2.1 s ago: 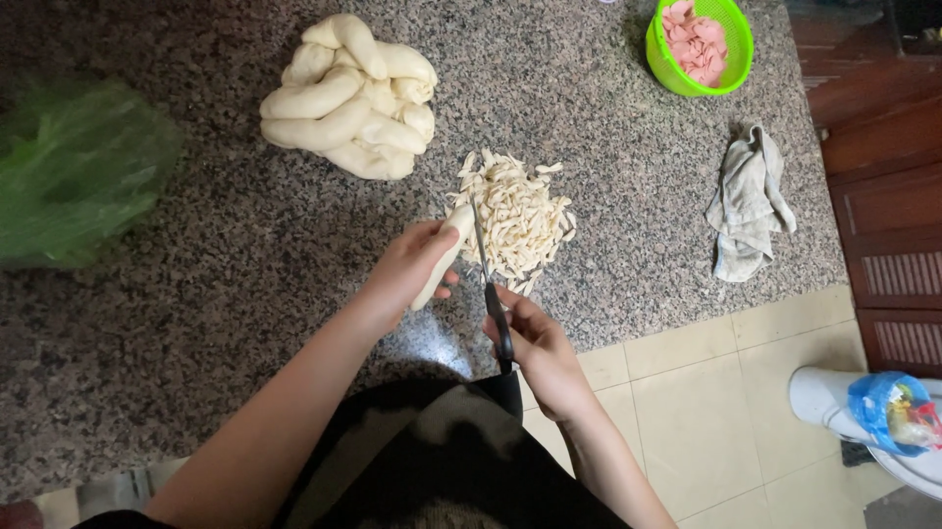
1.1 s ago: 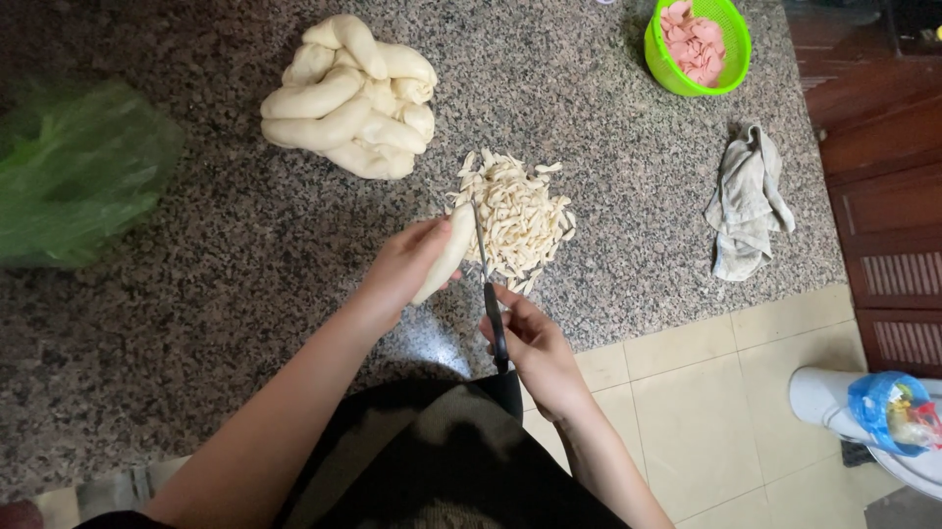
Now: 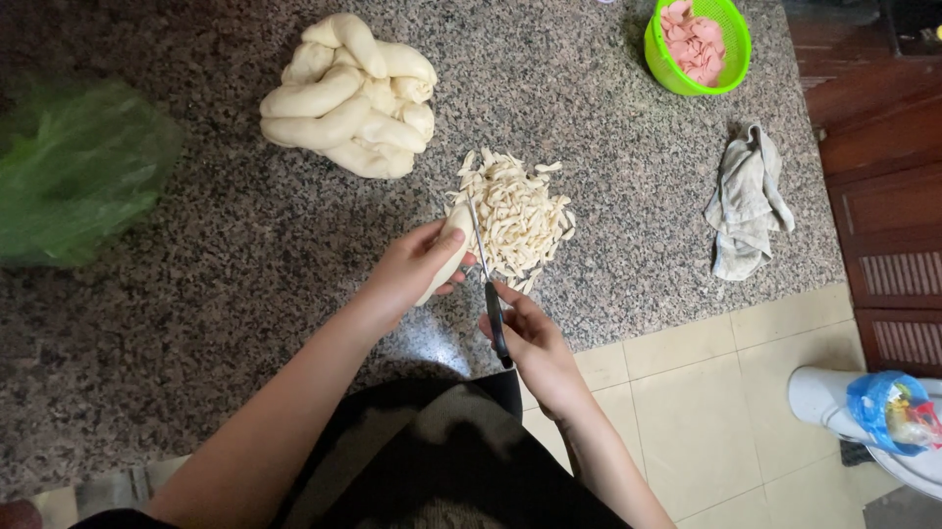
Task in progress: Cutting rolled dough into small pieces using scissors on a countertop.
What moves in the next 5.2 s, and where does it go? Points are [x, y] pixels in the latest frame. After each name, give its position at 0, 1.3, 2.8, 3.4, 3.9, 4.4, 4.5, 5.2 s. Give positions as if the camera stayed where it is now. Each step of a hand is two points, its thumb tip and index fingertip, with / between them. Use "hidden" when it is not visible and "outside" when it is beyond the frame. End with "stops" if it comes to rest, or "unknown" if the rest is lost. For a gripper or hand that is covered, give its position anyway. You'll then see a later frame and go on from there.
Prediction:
left hand: [465, 229]/[456, 228] [450, 222]/[453, 241] [465, 230]/[459, 233] [438, 215]/[441, 224] [457, 221]/[453, 231] stops
right hand: [479, 323]/[492, 290] [488, 322]/[495, 294] [481, 320]/[490, 289] [499, 309]/[502, 286] [483, 320]/[495, 288] [486, 322]/[498, 290] [491, 317]/[501, 288] [484, 323]/[496, 288]

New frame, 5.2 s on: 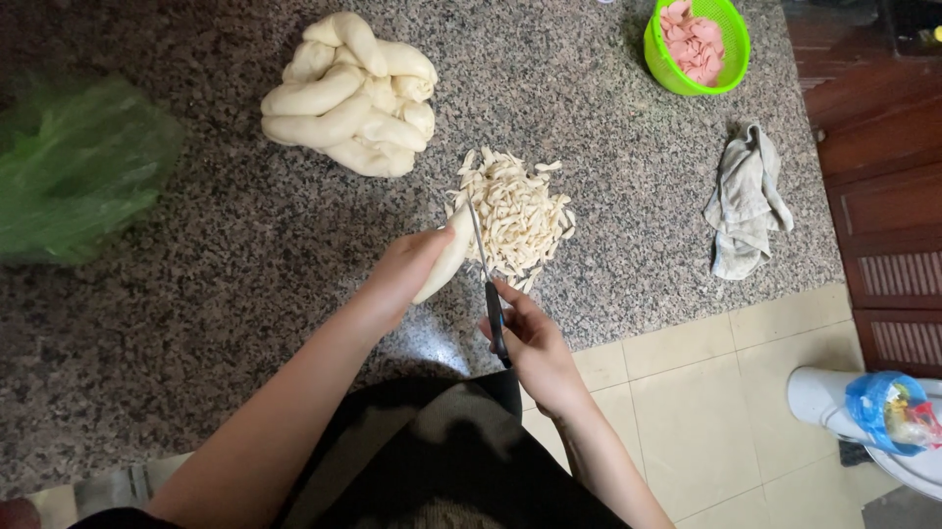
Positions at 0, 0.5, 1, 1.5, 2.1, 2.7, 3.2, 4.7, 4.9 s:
left hand: [456, 228]/[455, 233] [435, 224]/[454, 231] [459, 229]/[461, 234] [461, 226]/[457, 231] [452, 228]/[455, 237] [443, 229]/[452, 223] [437, 225]/[452, 224] [463, 228]/[463, 234] [460, 227]/[456, 233]
right hand: [482, 324]/[494, 288] [494, 311]/[500, 284] [485, 324]/[498, 287] [498, 311]/[501, 284] [483, 318]/[497, 286] [488, 319]/[495, 285] [487, 324]/[498, 285] [484, 323]/[495, 280] [494, 326]/[500, 283]

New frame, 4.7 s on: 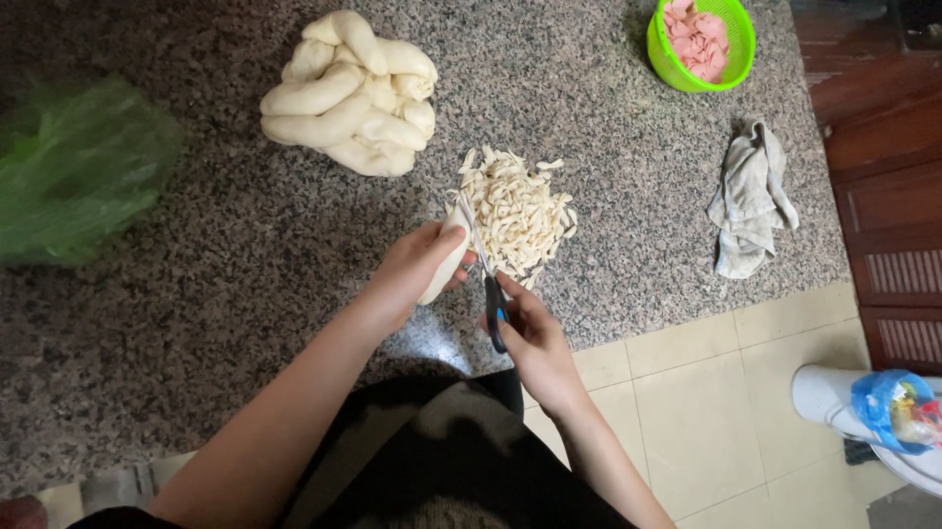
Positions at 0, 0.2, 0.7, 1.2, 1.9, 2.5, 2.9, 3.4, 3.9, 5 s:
left hand: [463, 227]/[463, 233] [460, 226]/[457, 232] [455, 223]/[453, 232] [441, 219]/[449, 230] [430, 212]/[449, 226] [442, 212]/[462, 229] [460, 230]/[463, 236] [449, 226]/[451, 232] [446, 221]/[451, 230] [443, 222]/[452, 226]

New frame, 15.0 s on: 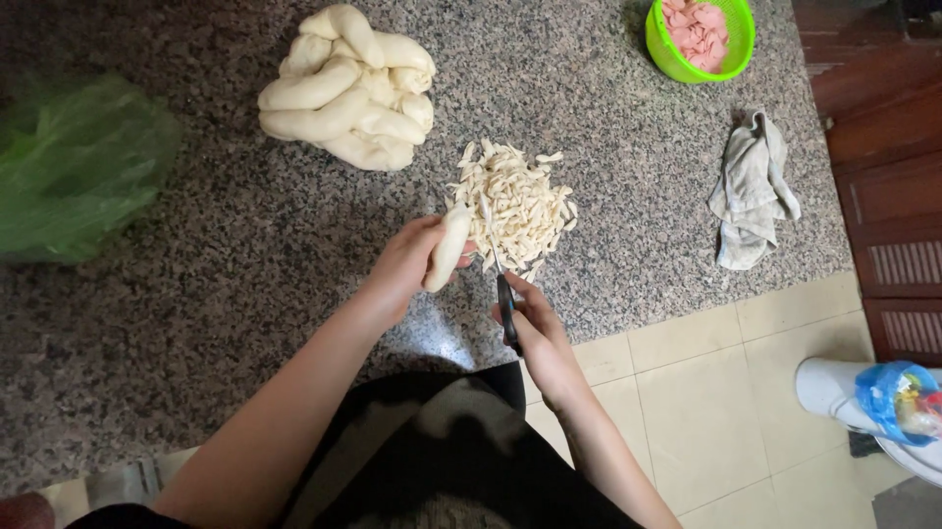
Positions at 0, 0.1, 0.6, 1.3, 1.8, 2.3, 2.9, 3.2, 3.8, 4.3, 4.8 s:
black and blue handled scissors: [499, 273] [493, 278] [491, 277] [539, 252] [608, 203] [618, 189] [616, 226] [604, 253] [604, 249] [586, 244] [573, 248]
rolled dough log: [447, 248] [448, 251] [451, 260] [399, 248] [405, 248] [422, 243] [416, 264] [401, 236] [417, 255] [429, 227] [492, 254]
left hand: [441, 224]/[448, 223] [440, 226]/[449, 225] [460, 237]/[452, 238] [402, 228]/[402, 235] [405, 235]/[404, 239] [430, 247]/[415, 230] [425, 268]/[408, 242] [404, 252]/[397, 226] [420, 261]/[412, 236] [438, 227]/[419, 225] [484, 235]/[492, 243]
right hand: [495, 309]/[501, 281] [491, 312]/[495, 281] [487, 316]/[498, 284] [525, 286]/[556, 257] [583, 239]/[626, 217] [589, 223]/[633, 201] [587, 257]/[633, 237] [569, 287]/[616, 274] [574, 276]/[618, 258] [565, 275]/[598, 254] [590, 269]/[577, 265]

